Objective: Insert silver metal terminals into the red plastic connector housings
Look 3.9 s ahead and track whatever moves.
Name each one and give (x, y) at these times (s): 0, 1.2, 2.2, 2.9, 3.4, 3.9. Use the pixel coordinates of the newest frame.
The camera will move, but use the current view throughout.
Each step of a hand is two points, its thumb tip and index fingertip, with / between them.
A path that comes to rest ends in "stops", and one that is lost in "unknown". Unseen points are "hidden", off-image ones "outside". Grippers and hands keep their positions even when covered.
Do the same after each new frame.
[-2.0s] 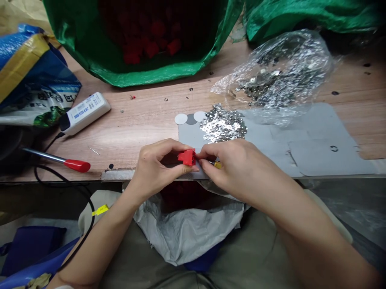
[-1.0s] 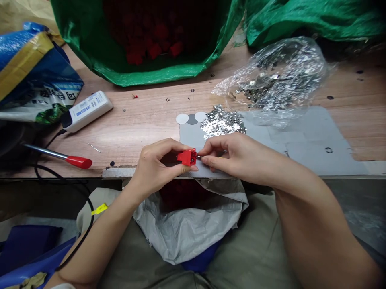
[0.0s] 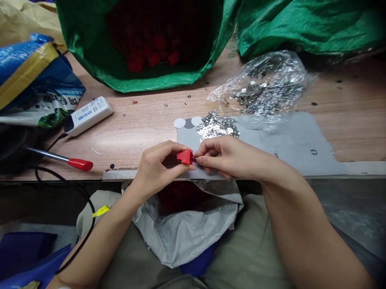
red plastic connector housing: (185, 157) (184, 161) (166, 137) (162, 136) (161, 135) (163, 142)
small yellow-handled screwdriver: (199, 157) (202, 161) (186, 148) (183, 142) (184, 144) hidden
left hand: (193, 168)/(188, 153) (192, 169)/(186, 157) (154, 122)/(174, 139) (148, 128)/(157, 140) (144, 121)/(168, 140) (150, 122)/(169, 143)
right hand: (198, 162)/(197, 164) (200, 162)/(200, 167) (184, 147)/(173, 121) (175, 145)/(168, 127) (183, 144)/(170, 115) (180, 143)/(160, 126)

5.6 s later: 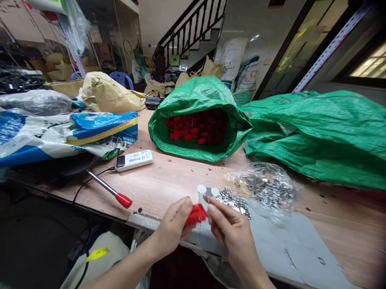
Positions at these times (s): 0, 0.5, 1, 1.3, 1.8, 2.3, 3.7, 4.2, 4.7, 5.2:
red plastic connector housing: hidden hidden hidden (186, 167) (197, 210) (193, 203) (197, 224) (194, 215) (189, 212) (190, 225)
small yellow-handled screwdriver: (209, 201) (226, 184) (206, 179) (195, 175) (255, 191) (249, 190) (218, 214) (216, 208) (212, 207) (208, 214)
left hand: (190, 198)/(192, 218) (200, 273)/(201, 273) (198, 263)/(215, 240) (183, 182)/(179, 174) (202, 196)/(198, 202) (195, 189)/(197, 203) (208, 206)/(197, 217) (201, 199)/(195, 211) (197, 196)/(190, 205) (199, 206)/(203, 205)
right hand: (210, 204)/(204, 196) (218, 184)/(219, 176) (197, 144)/(197, 142) (190, 174)/(191, 172) (253, 193)/(251, 196) (243, 190)/(242, 190) (210, 221)/(215, 227) (204, 213)/(208, 218) (197, 208)/(204, 216) (193, 220)/(201, 225)

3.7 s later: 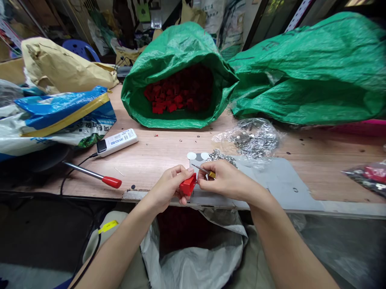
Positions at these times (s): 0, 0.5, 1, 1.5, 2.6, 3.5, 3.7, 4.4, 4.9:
red plastic connector housing: (188, 185) (184, 178) (180, 177) (181, 187) (187, 170) (187, 170) (186, 171) (185, 169) (187, 173)
small yellow-handled screwdriver: (208, 173) (205, 168) (201, 168) (198, 175) (213, 163) (209, 161) (208, 163) (208, 164) (209, 166)
left hand: (196, 168)/(189, 180) (190, 163)/(186, 175) (184, 161)/(180, 171) (188, 169)/(192, 168) (194, 176)/(189, 166) (197, 176)/(181, 173) (196, 176)/(180, 175) (196, 174)/(179, 174) (191, 177)/(185, 175)
right hand: (201, 181)/(206, 184) (195, 175)/(199, 179) (187, 172)/(195, 178) (183, 183)/(192, 185) (206, 165)/(206, 166) (194, 159)/(196, 165) (193, 160)/(197, 167) (192, 160)/(196, 167) (194, 163)/(200, 169)

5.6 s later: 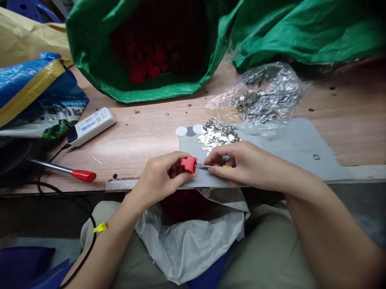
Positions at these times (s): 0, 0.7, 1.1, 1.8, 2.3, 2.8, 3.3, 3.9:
red plastic connector housing: (189, 165) (188, 167) (188, 167) (188, 167) (188, 168) (189, 168) (189, 167) (158, 150)
small yellow-handled screwdriver: (209, 167) (215, 167) (214, 165) (212, 167) (201, 167) (200, 167) (205, 168) (174, 158)
left hand: (191, 174)/(193, 162) (195, 176)/(191, 164) (194, 177)/(189, 165) (194, 176)/(190, 165) (192, 175)/(190, 165) (193, 175)/(192, 165) (192, 175)/(188, 163) (150, 137)/(168, 171)
right hand: (213, 171)/(208, 171) (210, 167)/(205, 174) (210, 168)/(206, 174) (207, 169)/(209, 175) (203, 171)/(204, 177) (203, 172)/(205, 176) (205, 169)/(207, 171) (174, 156)/(159, 136)

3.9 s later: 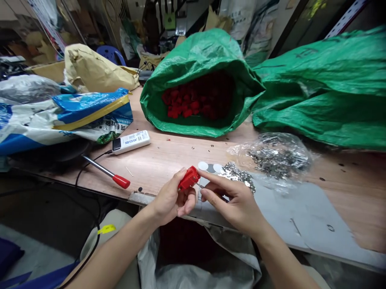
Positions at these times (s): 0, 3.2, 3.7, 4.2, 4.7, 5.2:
red plastic connector housing: hidden hidden hidden (195, 180) (200, 188) (204, 190)
small yellow-handled screwdriver: (204, 190) hidden hidden hidden (277, 175) (273, 170)

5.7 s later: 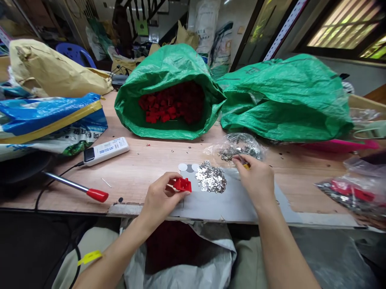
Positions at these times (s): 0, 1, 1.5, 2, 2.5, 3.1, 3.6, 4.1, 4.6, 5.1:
red plastic connector housing: (182, 185) (182, 188) (180, 183) (181, 186) (182, 188) (184, 190) (188, 195) (188, 196) (184, 190) (183, 188)
small yellow-handled screwdriver: (245, 163) (202, 183) (194, 179) (199, 186) (201, 185) (200, 187) (203, 192) (203, 190) (201, 186) (201, 186)
left hand: (187, 192)/(182, 179) (185, 190)/(186, 184) (184, 190)/(177, 182) (184, 188)/(181, 185) (186, 190)/(183, 185) (187, 192)/(186, 189) (189, 199)/(191, 192) (192, 200)/(190, 193) (187, 191)/(183, 188) (186, 191)/(180, 188)
right hand: (233, 160)/(231, 160) (187, 185)/(188, 176) (188, 184)/(190, 188) (190, 184)/(191, 191) (190, 184)/(194, 191) (191, 186)/(195, 194) (195, 194)/(200, 201) (195, 192)/(202, 200) (192, 182)/(195, 191) (192, 181)/(194, 188)

